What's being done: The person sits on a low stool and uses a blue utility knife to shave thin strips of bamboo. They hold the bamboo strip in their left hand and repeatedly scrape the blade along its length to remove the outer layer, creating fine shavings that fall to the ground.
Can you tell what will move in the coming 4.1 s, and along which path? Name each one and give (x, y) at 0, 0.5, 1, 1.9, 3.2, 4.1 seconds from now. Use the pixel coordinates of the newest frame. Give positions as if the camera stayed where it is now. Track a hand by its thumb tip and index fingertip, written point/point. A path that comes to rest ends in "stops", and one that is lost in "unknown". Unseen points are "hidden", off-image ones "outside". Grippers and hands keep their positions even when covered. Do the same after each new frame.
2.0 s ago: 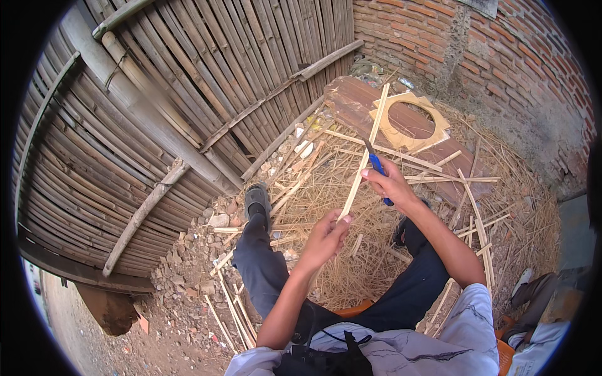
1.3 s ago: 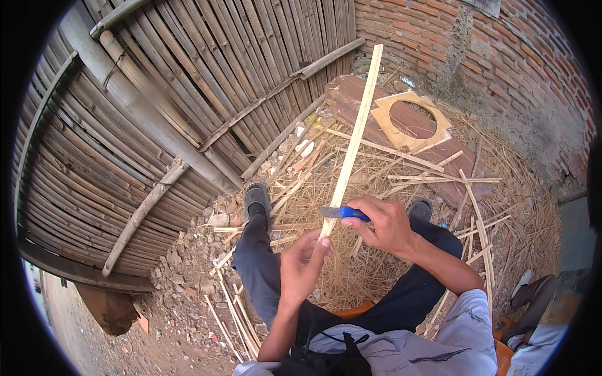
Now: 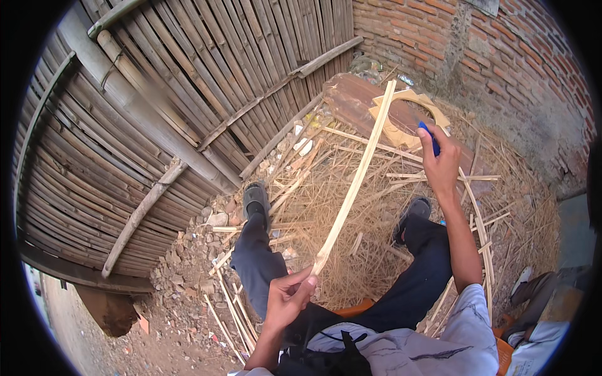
long pale bamboo strip: (354, 191) (342, 161) (345, 172) (317, 205) (341, 170) (340, 161)
blue utility knife: (428, 136) (344, 219) (357, 202) (388, 158) (366, 189) (348, 209)
left hand: (313, 276)/(315, 262) (318, 250)/(326, 238) (320, 259)/(322, 246) (298, 276)/(297, 276) (328, 247)/(322, 251) (328, 238)/(326, 239)
right hand: (415, 134)/(418, 133) (340, 231)/(345, 215) (351, 210)/(357, 197) (382, 159)/(383, 157) (355, 202)/(361, 189) (342, 220)/(347, 205)

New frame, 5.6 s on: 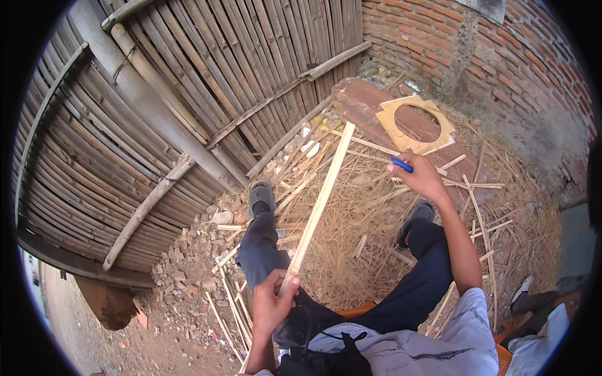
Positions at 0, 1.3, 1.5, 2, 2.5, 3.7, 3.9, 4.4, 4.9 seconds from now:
long pale bamboo strip: (316, 214) (386, 160) (378, 151) (375, 145) (372, 149) (344, 201) (341, 181) (354, 162) (366, 153)
blue utility knife: (400, 164) (410, 172) (379, 203) (358, 217) (356, 218) (420, 149) (383, 210) (378, 194) (354, 225)
left hand: (298, 278)/(295, 280) (347, 231)/(350, 223) (343, 230)/(346, 221) (342, 227)/(342, 228) (337, 233)/(337, 227) (303, 271)/(308, 266) (307, 256)/(306, 244) (324, 246)/(315, 233) (334, 240)/(324, 230)
right hand: (392, 164)/(399, 164) (386, 181)/(387, 170) (367, 212)/(373, 196) (352, 228)/(360, 209) (352, 228)/(360, 211) (410, 148)/(415, 148) (382, 212)/(388, 207) (368, 201)/(376, 189) (349, 236)/(356, 218)

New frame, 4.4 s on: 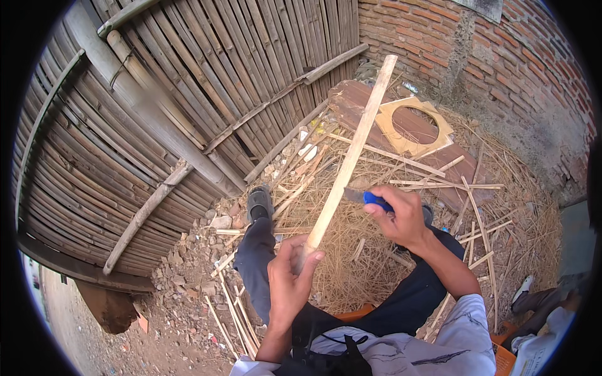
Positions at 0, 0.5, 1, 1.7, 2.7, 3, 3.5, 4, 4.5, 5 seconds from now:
long pale bamboo strip: (348, 167) (361, 158) (361, 160) (354, 197) (351, 161) (356, 158) (353, 171) (336, 229) (330, 181) (349, 161)
blue utility knife: (373, 199) (348, 231) (345, 232) (386, 178) (342, 232) (341, 234) (350, 220) (428, 133) (342, 227) (335, 238)
left hand: (319, 252)/(310, 239) (329, 246)/(319, 236) (326, 248)/(321, 242) (314, 276)/(313, 270) (316, 253)/(321, 250) (324, 249)/(326, 246) (317, 262)/(318, 260) (294, 297)/(294, 297) (301, 258)/(313, 265) (318, 249)/(324, 252)
right hand: (362, 207)/(371, 195) (343, 242)/(351, 224) (342, 243)/(349, 225) (381, 178)/(389, 167) (337, 243)/(345, 225) (337, 244)/(344, 226) (347, 224)/(356, 209) (417, 128)/(420, 128) (337, 235)/(345, 221) (332, 248)/(338, 231)

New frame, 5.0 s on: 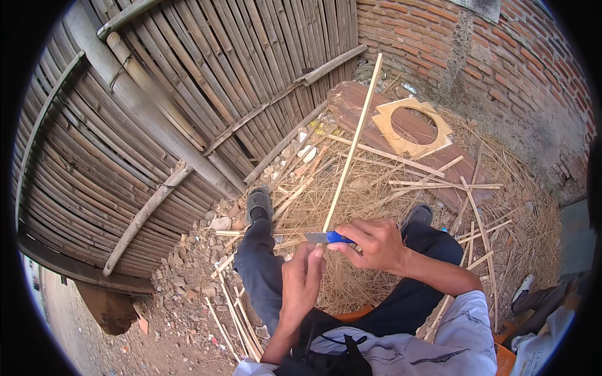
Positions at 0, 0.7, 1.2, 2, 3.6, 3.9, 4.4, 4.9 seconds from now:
long pale bamboo strip: (349, 162) (356, 200) (346, 174) (353, 173) (354, 163) (351, 165) (351, 179) (336, 187)
blue utility knife: (335, 238) (403, 160) (336, 239) (342, 235) (336, 235) (337, 237) (366, 196) (376, 187)
left hand: (318, 249)/(324, 252) (319, 274)/(322, 272) (323, 256)/(315, 244) (322, 260)/(315, 247) (321, 256)/(322, 241) (327, 255)/(318, 237) (324, 264)/(316, 248) (302, 270)/(315, 265)
right hand: (332, 248)/(338, 231) (388, 165)/(394, 159) (334, 248)/(338, 233) (338, 245)/(348, 229) (335, 246)/(339, 227) (336, 247)/(340, 229) (358, 207)/(366, 191) (368, 194)/(375, 183)

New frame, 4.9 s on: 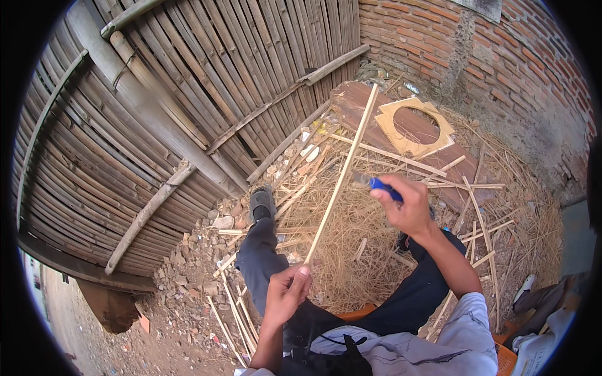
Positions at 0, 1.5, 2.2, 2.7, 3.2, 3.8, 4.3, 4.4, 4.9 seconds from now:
long pale bamboo strip: (340, 185) (328, 215) (260, 247) (287, 229) (310, 204) (368, 189) (396, 204) (401, 210) (386, 192)
blue utility knife: (379, 185) (372, 157) (410, 160) (422, 204) (458, 205) (474, 217) (400, 238) (399, 233) (392, 228)
left hand: (306, 268)/(318, 263) (300, 287)/(304, 290) (258, 297)/(272, 287) (269, 288)/(281, 278) (284, 277)/(291, 259) (324, 263)/(333, 256) (350, 267)/(358, 256) (355, 270)/(360, 257) (339, 267)/(344, 261)
right hand: (371, 192)/(379, 182) (367, 158)/(373, 149) (405, 167)/(410, 157) (421, 212)/(413, 192) (456, 210)/(456, 186) (472, 221)/(468, 217) (383, 242)/(382, 227) (380, 235)/(376, 227) (383, 234)/(387, 228)

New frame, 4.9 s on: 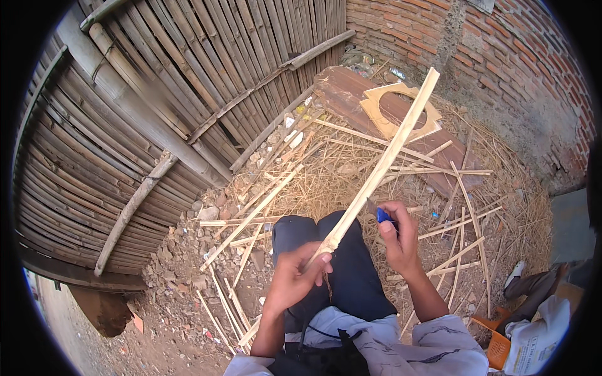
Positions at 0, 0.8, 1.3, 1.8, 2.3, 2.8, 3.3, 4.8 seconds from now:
long pale bamboo strip: (375, 179) (371, 161) (361, 178) (344, 192) (360, 173) (357, 187) (351, 197) (360, 176)
blue utility knife: (383, 216) (349, 245) (359, 226) (394, 190) (344, 235) (368, 207) (386, 186) (353, 230)
left hand: (328, 258)/(333, 251) (328, 253)/(337, 252) (321, 257)/(331, 256) (305, 260)/(313, 263) (329, 244)/(325, 251) (318, 252)/(317, 261) (316, 254)/(316, 264) (331, 243)/(325, 234)
right hand: (373, 222)/(377, 216) (340, 254)/(349, 239) (352, 235)/(360, 221) (385, 192)/(389, 186) (339, 242)/(347, 229) (361, 210)/(368, 201) (379, 187)/(383, 182) (345, 237)/(353, 225)

